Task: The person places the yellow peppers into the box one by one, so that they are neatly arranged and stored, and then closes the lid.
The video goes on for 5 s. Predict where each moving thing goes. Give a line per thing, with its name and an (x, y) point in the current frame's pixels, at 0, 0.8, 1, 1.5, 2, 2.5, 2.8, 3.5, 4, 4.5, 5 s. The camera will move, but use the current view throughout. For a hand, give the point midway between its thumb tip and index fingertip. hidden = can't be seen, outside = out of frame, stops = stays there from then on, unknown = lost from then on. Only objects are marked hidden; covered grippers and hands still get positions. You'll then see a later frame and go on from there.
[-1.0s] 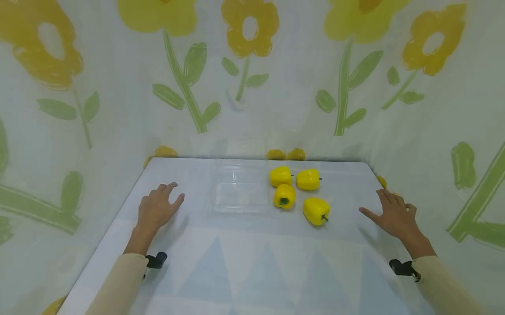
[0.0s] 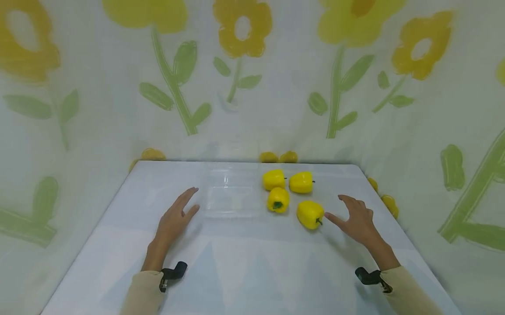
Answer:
yellow bell pepper: (310, 214) (310, 214) (310, 214) (309, 214) (308, 211) (310, 204) (308, 199) (300, 190) (293, 188) (288, 186) (283, 183)
right hand: (332, 206) (318, 208) (315, 209) (312, 212) (310, 209) (313, 203) (311, 198) (304, 191) (297, 188) (291, 185) (286, 184)

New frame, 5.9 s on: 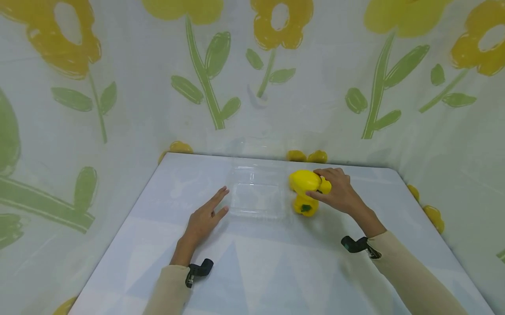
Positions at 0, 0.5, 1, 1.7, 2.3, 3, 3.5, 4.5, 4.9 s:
yellow bell pepper: (305, 182) (302, 182) (299, 180) (296, 176) (292, 174) (288, 173) (283, 172) (278, 171) (273, 170)
right hand: (310, 184) (306, 182) (302, 181) (300, 178) (295, 175) (291, 174) (286, 173) (280, 172) (275, 172)

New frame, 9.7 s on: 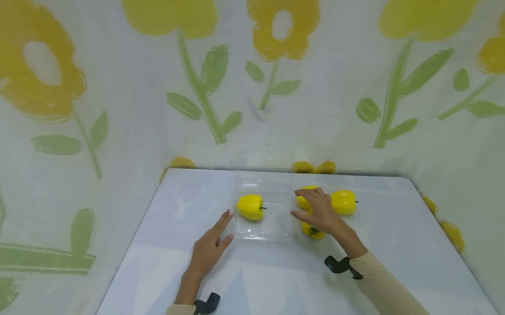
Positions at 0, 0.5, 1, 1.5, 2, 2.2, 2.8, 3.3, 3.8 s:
right hand: (291, 204) (306, 208) (316, 212) (317, 214) (318, 220) stops

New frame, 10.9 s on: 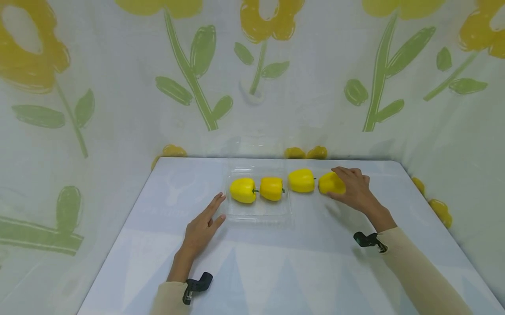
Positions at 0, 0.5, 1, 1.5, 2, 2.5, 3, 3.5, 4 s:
right hand: (329, 182) (335, 183) (337, 183) (338, 183) (340, 183) (341, 183) (341, 183) (337, 182) (330, 181)

